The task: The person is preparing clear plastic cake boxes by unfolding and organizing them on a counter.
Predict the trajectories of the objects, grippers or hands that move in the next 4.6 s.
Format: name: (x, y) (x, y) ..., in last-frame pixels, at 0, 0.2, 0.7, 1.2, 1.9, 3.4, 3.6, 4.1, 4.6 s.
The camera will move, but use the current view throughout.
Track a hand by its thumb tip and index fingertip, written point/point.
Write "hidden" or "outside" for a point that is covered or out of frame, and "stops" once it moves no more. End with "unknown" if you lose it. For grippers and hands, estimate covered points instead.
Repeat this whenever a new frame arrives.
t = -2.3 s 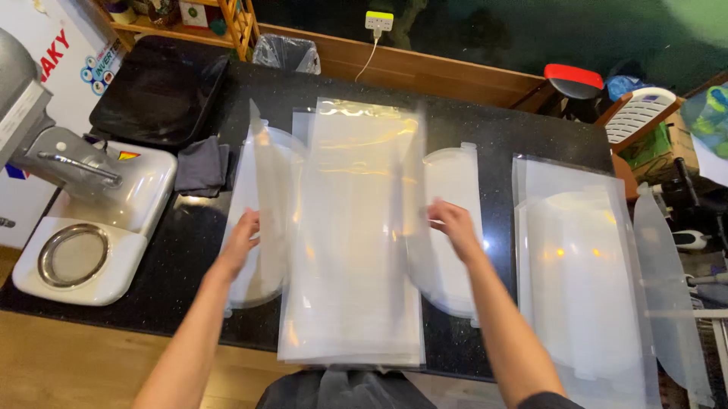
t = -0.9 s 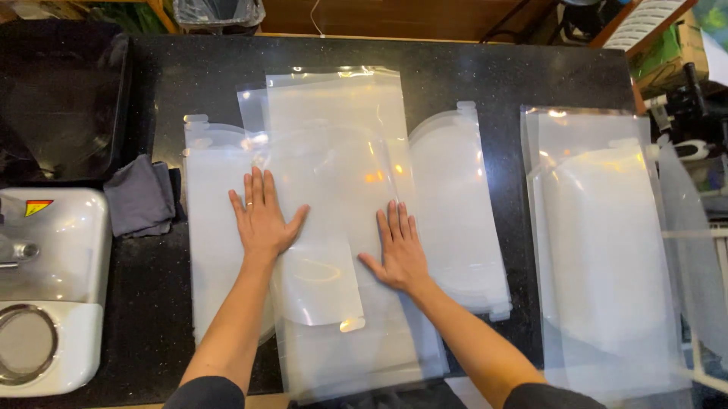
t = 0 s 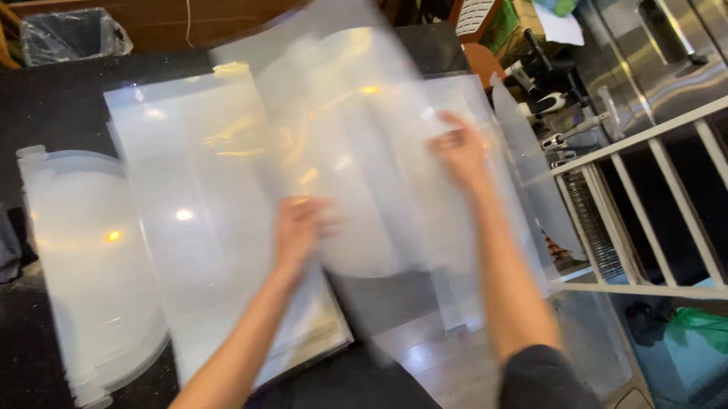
clear plastic cake box blank: (364, 176) (520, 149) (470, 206) (469, 205) (468, 190) stops
clear plastic cake box blank: (216, 227) (216, 227) (216, 227) (216, 227) (216, 227) (235, 231) (233, 224) (232, 219) (229, 216)
left hand: (317, 210)/(311, 200) (489, 194)/(473, 185) (443, 227)/(425, 224) (456, 227)/(419, 213) (170, 254)/(143, 250) (210, 245)/(170, 213) (209, 247)/(157, 178) (208, 190)/(147, 154) (211, 190)/(144, 149)
right hand: (437, 141)/(443, 117) (603, 124)/(606, 101) (519, 205)/(521, 189) (520, 200)/(525, 208) (396, 199)/(407, 185) (238, 221)/(259, 156) (245, 232)/(266, 159) (238, 196)/(258, 153) (247, 220)/(265, 171)

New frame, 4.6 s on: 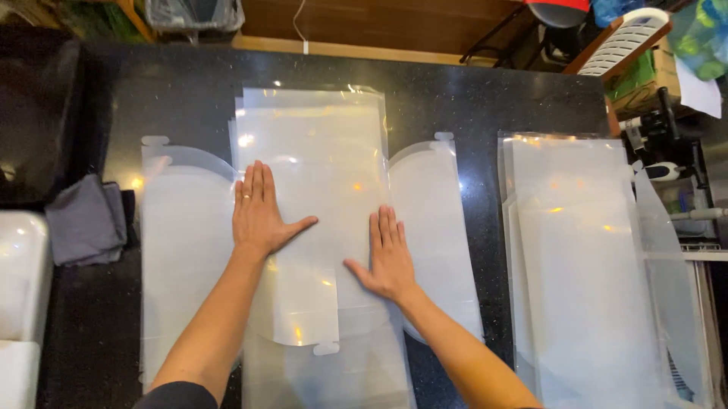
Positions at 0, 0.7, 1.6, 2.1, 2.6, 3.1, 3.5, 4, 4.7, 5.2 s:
clear plastic cake box blank: (321, 244) (309, 259) (533, 234) (565, 288) (566, 277) (559, 277) (564, 274) (586, 258) stops
left hand: (317, 221)/(260, 164) (298, 311)/(251, 263) (476, 234)/(475, 245) (554, 286)/(537, 280) (564, 277)/(522, 253) (546, 272)/(503, 252) (552, 271)/(504, 250) (354, 261)/(337, 240) (188, 326)/(143, 321) (187, 321)/(144, 292)
right hand: (346, 260)/(377, 212) (342, 271)/(370, 221) (664, 205)/(667, 204) (636, 282)/(633, 277) (622, 270)/(650, 266) (625, 262)/(630, 267) (656, 263)/(648, 266) (664, 258)/(688, 250) (454, 259)/(499, 250) (465, 264)/(497, 253)

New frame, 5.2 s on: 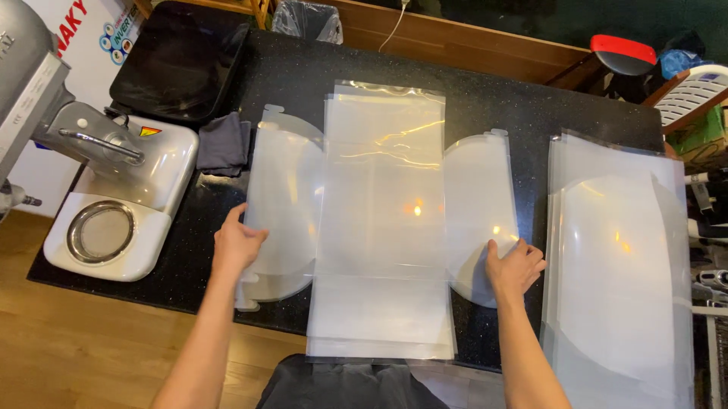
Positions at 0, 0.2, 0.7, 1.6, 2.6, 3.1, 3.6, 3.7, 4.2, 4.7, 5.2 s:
clear plastic cake box blank: (381, 218) (385, 222) (378, 220) (364, 208) (363, 207) (364, 219) (597, 208) (622, 238) (586, 263) (593, 257) (617, 260)
clear plastic cake box blank: hidden hidden hidden hidden hidden hidden (359, 211) (359, 211) (359, 211) (359, 211) (377, 213)
left hand: (264, 231)/(240, 203) (275, 245)/(269, 196) (362, 226)/(316, 168) (349, 204)/(317, 172) (344, 241)/(310, 199) (316, 216)/(292, 210) (531, 213)/(520, 205) (567, 236)/(552, 225) (559, 243)/(540, 238) (528, 237)/(512, 225) (274, 236)/(238, 221)
right hand: (490, 246)/(522, 242) (500, 238)/(525, 239) (468, 221)/(471, 221) (379, 198)/(410, 164) (377, 223)/(408, 186) (404, 212)/(430, 210) (696, 201)/(705, 201) outside (635, 257)/(663, 269) (662, 248)/(693, 264) (485, 235)/(509, 228)

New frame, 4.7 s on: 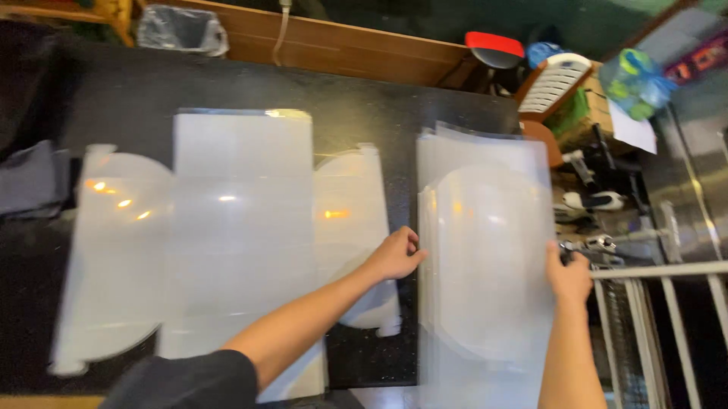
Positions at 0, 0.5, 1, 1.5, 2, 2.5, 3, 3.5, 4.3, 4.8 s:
clear plastic cake box blank: (489, 261) (509, 262) stops
clear plastic cake box blank: (241, 250) (262, 245) (268, 252) (260, 255) (251, 261) (254, 258) (260, 254) (213, 245) (236, 255) (235, 248)
left hand: (424, 251)/(410, 239) (138, 287)/(83, 277) (135, 293)/(81, 285) (100, 303)/(83, 303) (89, 262)/(119, 251) (232, 260)/(177, 212) (214, 231)/(190, 214) (164, 215)/(158, 233) (211, 223)/(182, 193) (218, 221)/(183, 188)
right hand: (550, 244)/(579, 254) (377, 256)/(404, 244) (376, 260)/(416, 256) (362, 260)/(416, 260) (356, 255)/(407, 248) (366, 245)/(402, 239) (365, 236)/(397, 231) (357, 229)/(381, 230) (247, 231)/(287, 185) (257, 228)/(298, 200)

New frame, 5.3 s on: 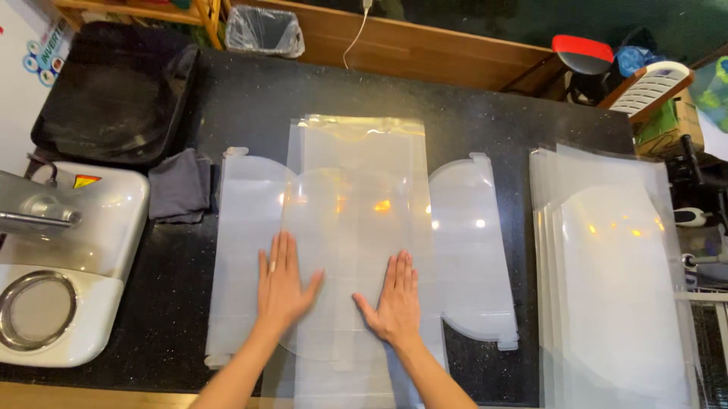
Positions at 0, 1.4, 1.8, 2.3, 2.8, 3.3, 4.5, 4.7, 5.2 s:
clear plastic cake box blank: (350, 261) (591, 262) (592, 252) (614, 264) stops
clear plastic cake box blank: hidden (391, 240) (391, 240) (391, 240) (374, 251) (370, 259) (366, 269) (361, 259) (367, 247)
left hand: (320, 272)/(287, 236) (560, 255)/(540, 252) (562, 256)/(536, 256) (294, 243)/(272, 237) (243, 284)/(206, 273) (226, 279)/(210, 279) (329, 245)/(291, 205) (341, 258)/(296, 200) (348, 250)/(308, 195)
right hand: (357, 295)/(398, 256) (637, 264)/(651, 259) (641, 254)/(648, 259) (709, 257)/(713, 248) (477, 263)/(512, 256) (483, 268)/(510, 259) (368, 249)/(403, 203) (362, 244)/(397, 207) (377, 228)/(405, 200)

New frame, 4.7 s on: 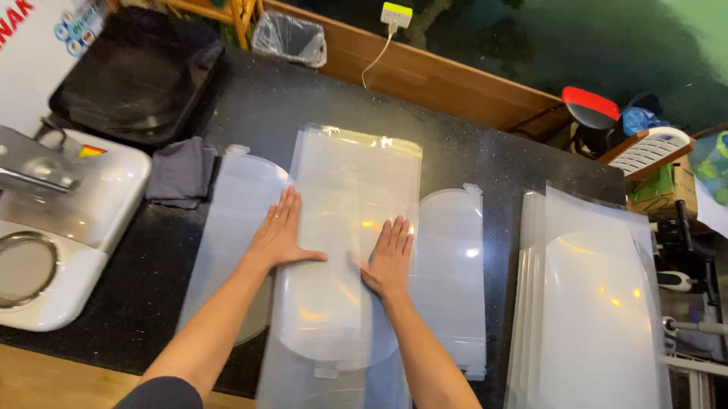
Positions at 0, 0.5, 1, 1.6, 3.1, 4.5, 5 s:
clear plastic cake box blank: (344, 267) (353, 254) (347, 255) (331, 260) (585, 307) (605, 326) (605, 326)
clear plastic cake box blank: hidden hidden hidden hidden (345, 227) (354, 253) (362, 254)
left hand: (325, 261)/(292, 194) (334, 254)/(306, 191) (322, 251)/(295, 208) (278, 238)/(259, 241) (531, 302)/(510, 285) (235, 265)/(225, 253) (278, 277)/(281, 230)
right hand: (350, 251)/(392, 221) (368, 238)/(402, 216) (360, 282)/(399, 253) (385, 259)/(404, 263) (647, 318)/(637, 335) (476, 282)/(493, 281) (487, 283)/(495, 281)

